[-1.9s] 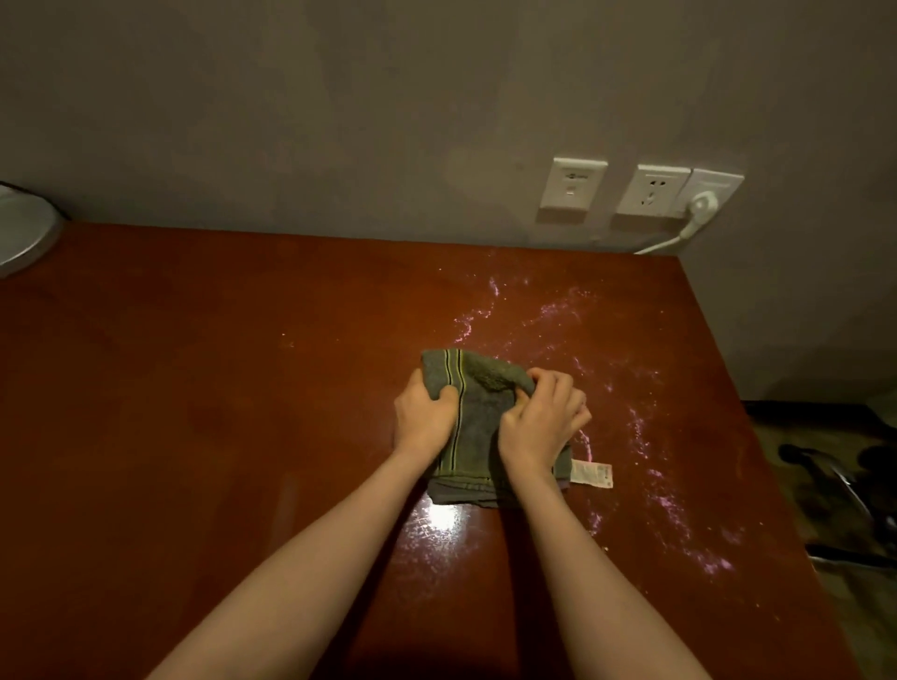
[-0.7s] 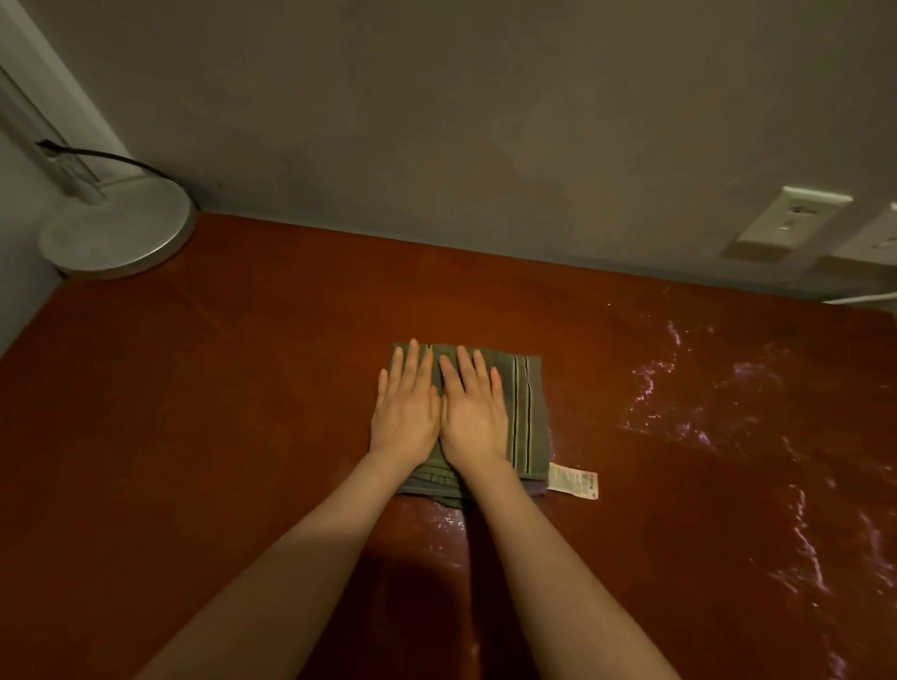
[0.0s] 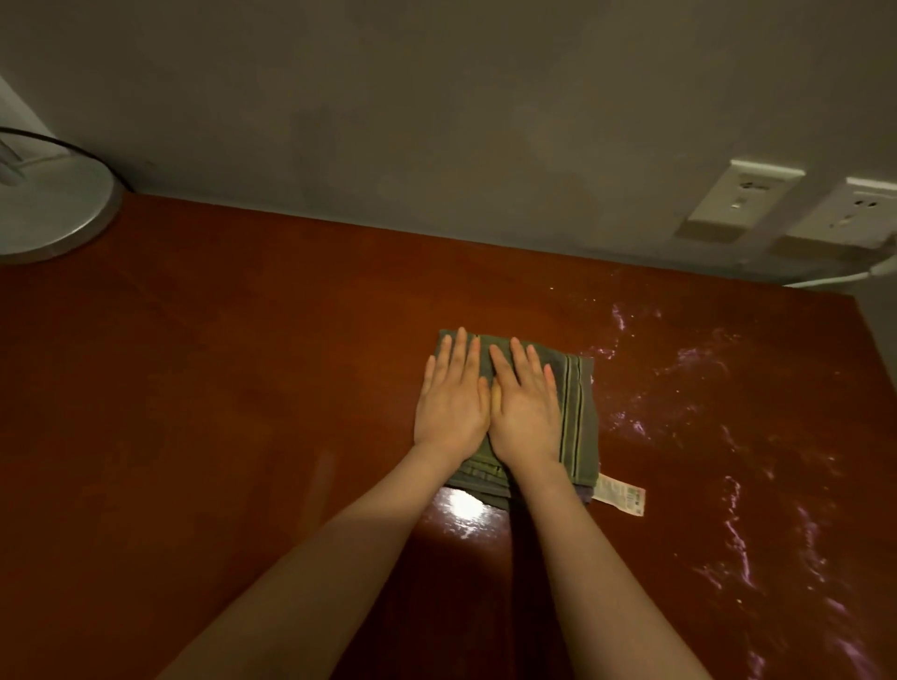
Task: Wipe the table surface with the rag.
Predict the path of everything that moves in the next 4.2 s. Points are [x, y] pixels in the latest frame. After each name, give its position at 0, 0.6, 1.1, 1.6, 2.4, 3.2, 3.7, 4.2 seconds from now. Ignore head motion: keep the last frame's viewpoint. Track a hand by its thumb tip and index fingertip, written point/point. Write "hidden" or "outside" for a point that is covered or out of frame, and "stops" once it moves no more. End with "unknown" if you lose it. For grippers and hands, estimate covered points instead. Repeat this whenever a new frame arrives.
gray-green striped rag: [512, 418] [678, 463] [681, 463] [686, 439] [472, 330] [540, 304] [729, 368] [777, 399]
left hand: [482, 369]/[471, 326] [664, 406]/[658, 363] [637, 424]/[626, 370] [644, 395]/[625, 359] [440, 287]/[437, 247] [517, 265]/[514, 231] [725, 326]/[715, 294] [749, 368]/[734, 323]
right hand: [491, 375]/[496, 342] [677, 416]/[683, 381] [726, 421]/[735, 405] [780, 419]/[750, 391] [462, 293]/[476, 252] [523, 267]/[540, 235] [723, 332]/[739, 307] [808, 382]/[834, 348]

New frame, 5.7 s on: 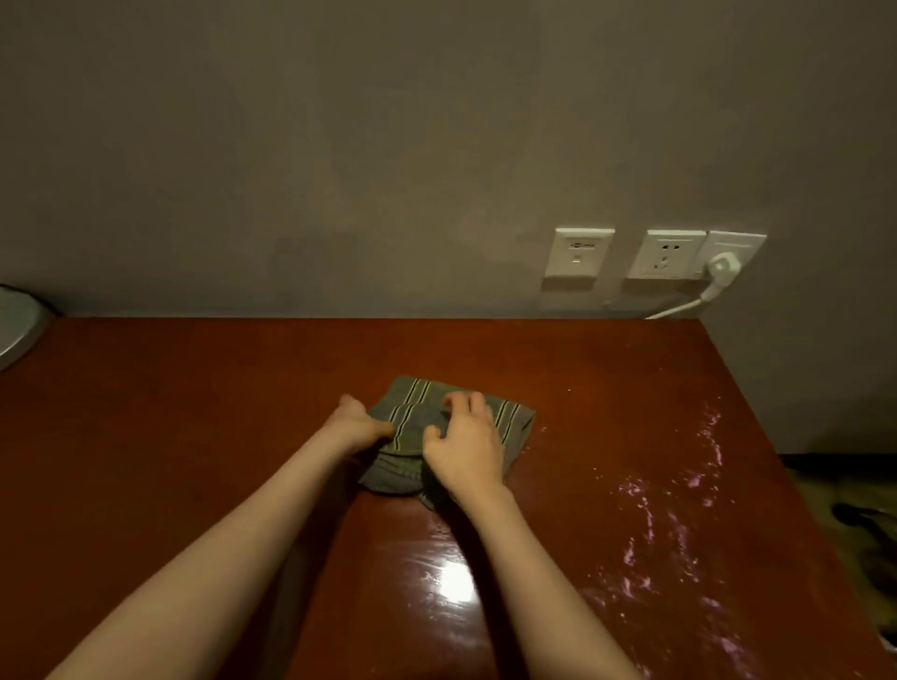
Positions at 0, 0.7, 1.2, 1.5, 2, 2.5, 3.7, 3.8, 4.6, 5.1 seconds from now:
gray-green striped rag: [442, 436] [591, 468] [633, 448] [615, 417] [511, 522] outside outside outside outside outside
left hand: [396, 431]/[366, 415] [535, 460]/[504, 423] [618, 422]/[633, 398] [571, 369]/[609, 349] [449, 473]/[463, 443] outside/[320, 651] outside outside outside outside
right hand: [432, 426]/[446, 397] [557, 460]/[570, 429] [663, 437]/[677, 393] [656, 409]/[661, 379] [607, 496]/[642, 458] outside outside outside outside outside

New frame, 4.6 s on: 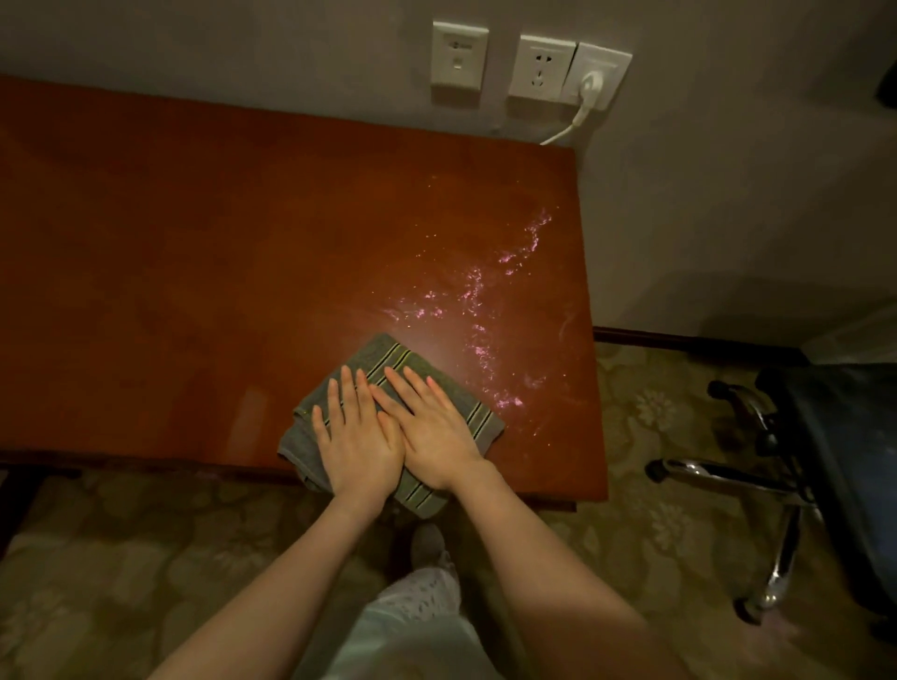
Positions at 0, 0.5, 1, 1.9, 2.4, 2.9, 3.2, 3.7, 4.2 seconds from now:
gray-green striped rag: [390, 423] [406, 428] [474, 451] [559, 361] [573, 343] [584, 342] [567, 352] [422, 426] [385, 422]
left hand: [382, 410]/[355, 370] [398, 417]/[368, 378] [471, 450]/[422, 409] [576, 328]/[538, 300] [583, 308]/[554, 275] [574, 310]/[553, 299] [560, 341]/[551, 311] [390, 412]/[380, 402] [359, 403]/[339, 368]
right hand: [384, 418]/[370, 375] [400, 434]/[387, 383] [469, 463]/[443, 415] [568, 349]/[558, 312] [584, 325]/[593, 282] [586, 320]/[607, 290] [564, 342]/[576, 293] [422, 418]/[412, 376] [368, 399]/[356, 355]

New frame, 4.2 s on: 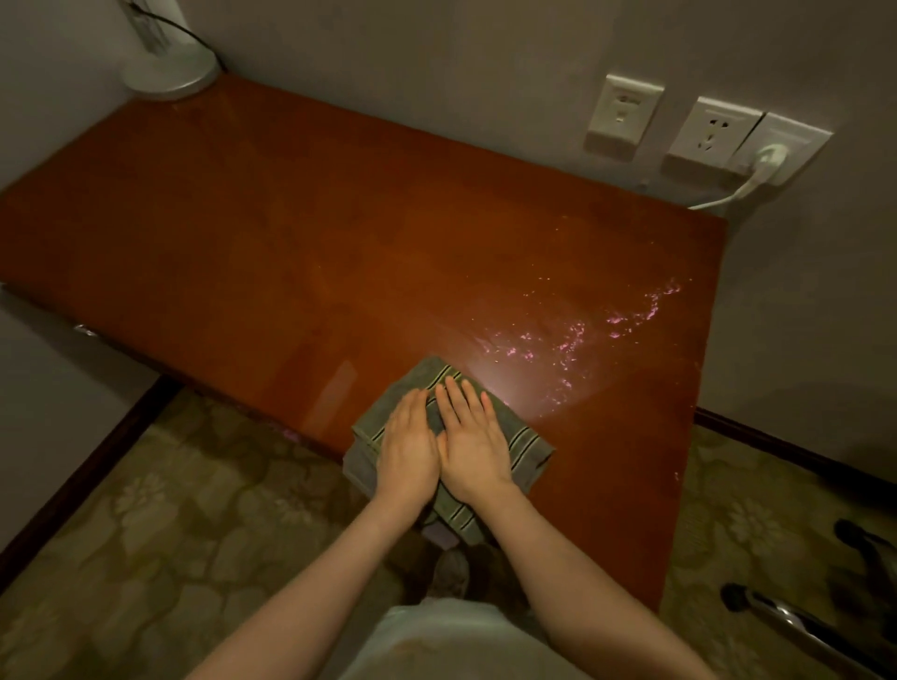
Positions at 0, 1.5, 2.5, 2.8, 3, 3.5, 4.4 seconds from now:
gray-green striped rag: [446, 447] [573, 387] [654, 398] [649, 395] [646, 401] [606, 446] [607, 523]
left hand: [428, 421]/[420, 383] [583, 358]/[586, 321] [675, 379]/[680, 343] [672, 382]/[674, 344] [661, 388]/[661, 349] [617, 430]/[613, 387] [615, 525]/[598, 469]
right hand: [436, 422]/[438, 376] [594, 362]/[604, 330] [681, 382]/[705, 350] [686, 383]/[744, 383] [679, 388]/[737, 381] [612, 447]/[663, 421] [634, 530]/[671, 500]

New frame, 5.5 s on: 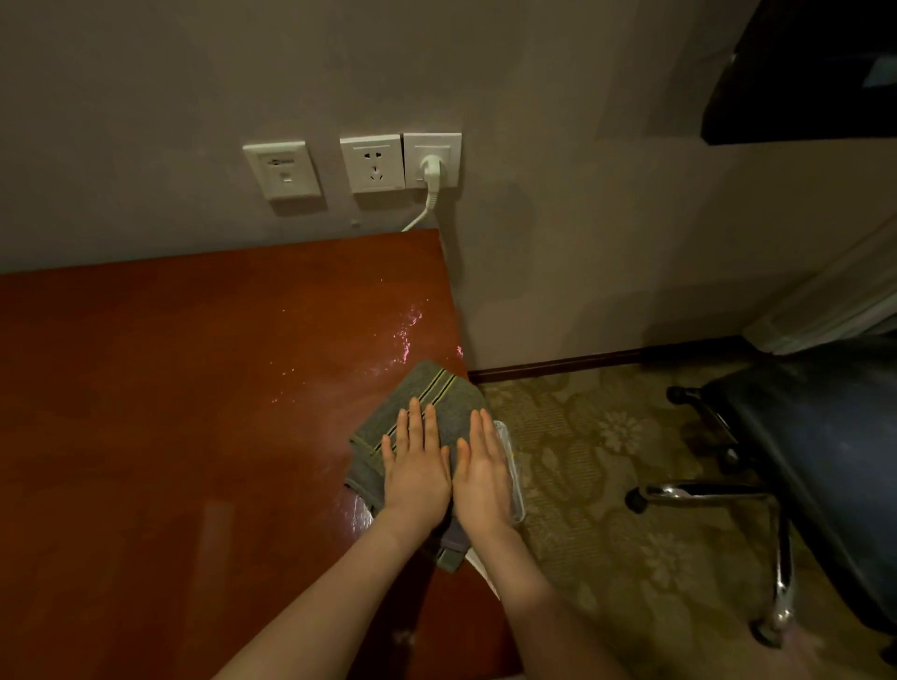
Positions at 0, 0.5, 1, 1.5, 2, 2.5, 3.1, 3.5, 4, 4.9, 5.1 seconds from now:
gray-green striped rag: [428, 456] [438, 410] [440, 425] [397, 474] [310, 513] [267, 509] [155, 448] [148, 401] [279, 352] [440, 381] [436, 381]
left hand: [442, 438]/[423, 398] [462, 393]/[462, 352] [459, 419]/[452, 371] [403, 478]/[386, 450] [291, 500]/[254, 458] [227, 495]/[189, 464] [116, 432]/[91, 400] [117, 380]/[105, 348] [272, 329]/[265, 292] [456, 352]/[460, 312] [449, 352]/[452, 312]
right hand: [462, 431]/[478, 403] [482, 396]/[489, 385] [473, 419]/[475, 414] [416, 461]/[420, 439] [315, 509]/[325, 496] [250, 508]/[264, 473] [115, 432]/[136, 392] [122, 388]/[141, 348] [270, 338]/[293, 305] [458, 365]/[489, 348] [453, 365]/[486, 344]

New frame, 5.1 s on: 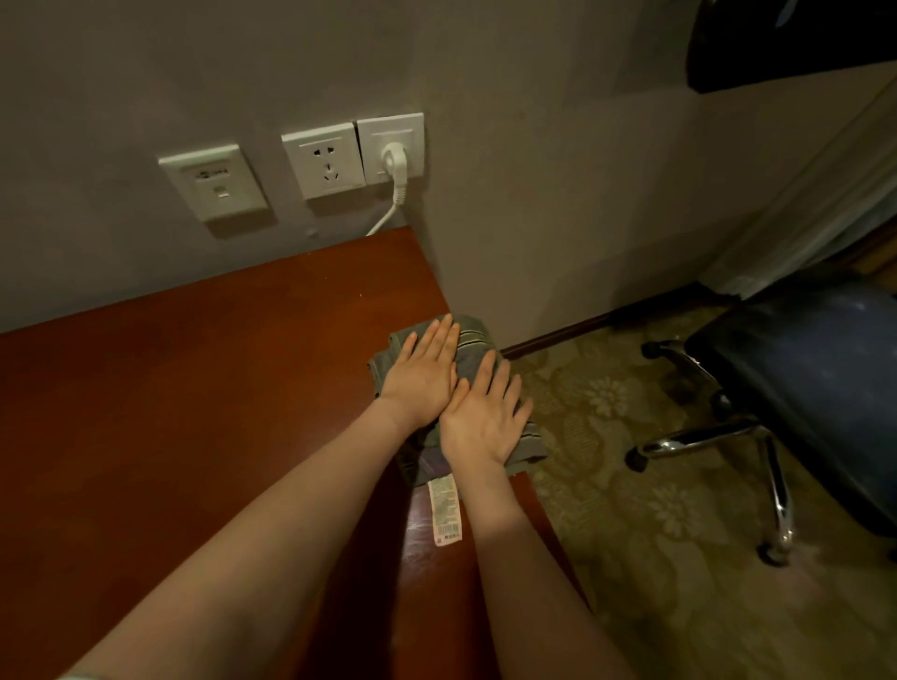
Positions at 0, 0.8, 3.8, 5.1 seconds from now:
gray-green striped rag: [451, 400] [328, 425] [457, 396] [492, 482]
left hand: [460, 364]/[452, 319] [296, 397]/[274, 347] [450, 352]/[423, 307] [467, 434]/[446, 408]
right hand: [468, 378]/[497, 348] [296, 410]/[316, 364] [475, 374]/[491, 352] [487, 489]/[500, 436]

